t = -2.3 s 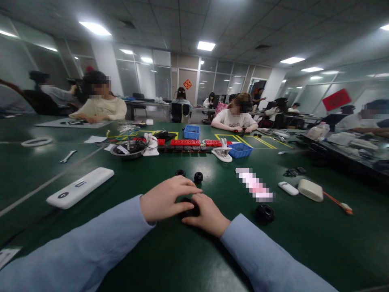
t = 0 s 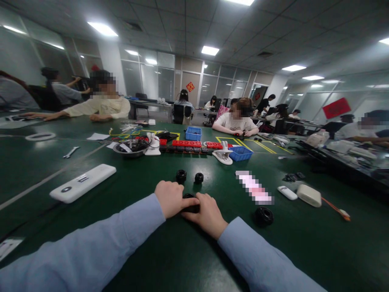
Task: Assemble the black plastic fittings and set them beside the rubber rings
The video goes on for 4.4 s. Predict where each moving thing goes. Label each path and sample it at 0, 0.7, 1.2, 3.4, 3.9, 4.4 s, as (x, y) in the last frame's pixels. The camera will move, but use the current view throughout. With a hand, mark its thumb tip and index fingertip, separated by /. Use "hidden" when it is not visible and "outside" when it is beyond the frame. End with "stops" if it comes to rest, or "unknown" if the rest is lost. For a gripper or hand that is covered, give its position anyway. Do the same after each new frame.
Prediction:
black plastic fitting with cap nut: (190, 204) (189, 213) (189, 212) (187, 211) stops
left hand: (199, 197)/(180, 195) (182, 219)/(199, 208) (183, 220)/(196, 206) (192, 217)/(182, 203) stops
right hand: (184, 215)/(194, 207) (188, 229)/(184, 210) (188, 229)/(185, 210) unknown

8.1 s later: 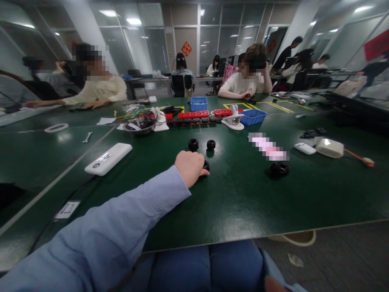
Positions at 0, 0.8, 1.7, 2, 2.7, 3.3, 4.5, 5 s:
left hand: (209, 172)/(197, 164) (208, 173)/(196, 165) (208, 173)/(196, 165) (209, 172)/(197, 165) (192, 151)/(193, 158) (190, 149)/(192, 154) (199, 175)/(210, 164) (207, 171)/(200, 161)

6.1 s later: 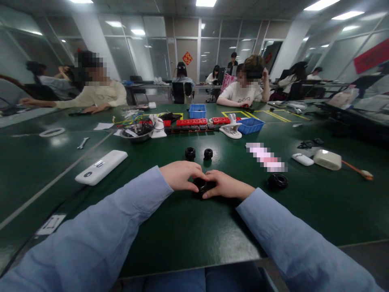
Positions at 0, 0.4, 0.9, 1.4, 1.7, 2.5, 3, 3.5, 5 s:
black plastic fitting with cap nut: (201, 187) (201, 185) (201, 182) (202, 179) (199, 176) (202, 184) stops
left hand: (196, 190)/(208, 181) (197, 191)/(207, 182) (202, 189)/(201, 176) (207, 182)/(194, 173) (213, 176)/(191, 172) (196, 189)/(208, 179) (195, 190)/(208, 180) (197, 189)/(204, 179) (206, 172)/(185, 174)
right hand: (202, 198)/(195, 185) (202, 199)/(195, 184) (200, 196)/(197, 183) (198, 193)/(202, 183) (193, 191)/(203, 182) (202, 197)/(204, 189) (203, 198)/(200, 188) (201, 198)/(196, 182) (196, 193)/(198, 182)

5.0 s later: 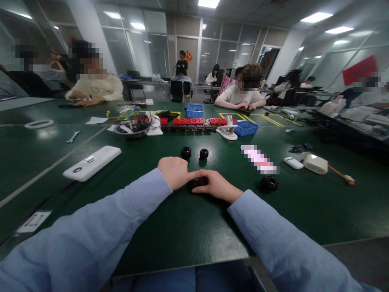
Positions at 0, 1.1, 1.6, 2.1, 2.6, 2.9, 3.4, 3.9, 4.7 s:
left hand: (203, 172)/(182, 173) (192, 190)/(204, 180) (194, 190)/(199, 178) (199, 186)/(192, 175) (207, 178)/(187, 172) (210, 178)/(185, 173) (203, 171)/(197, 166) (193, 191)/(206, 183) (196, 193)/(204, 181)
right hand: (192, 192)/(195, 181) (198, 198)/(193, 184) (197, 198)/(193, 187) (195, 194)/(194, 182) (193, 190)/(199, 182) (191, 191)/(199, 182) (195, 194)/(195, 183) (201, 201)/(195, 190) (200, 200)/(195, 189)

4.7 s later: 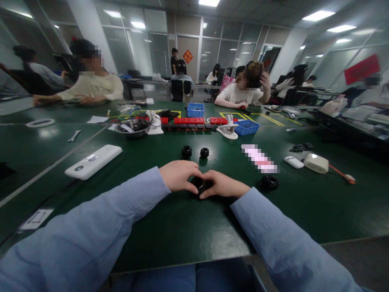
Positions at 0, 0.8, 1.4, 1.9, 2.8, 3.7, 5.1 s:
black plastic fitting with cap nut: (199, 187) (197, 181) (196, 178) (197, 182) (200, 191) (198, 184) (200, 189)
left hand: (196, 192)/(204, 180) (201, 188)/(192, 175) (209, 180)/(185, 175) (204, 171)/(185, 171) (193, 195)/(206, 185) (196, 191)/(199, 178) (193, 194)/(206, 183)
right hand: (200, 199)/(195, 189) (193, 197)/(196, 183) (188, 194)/(199, 183) unknown

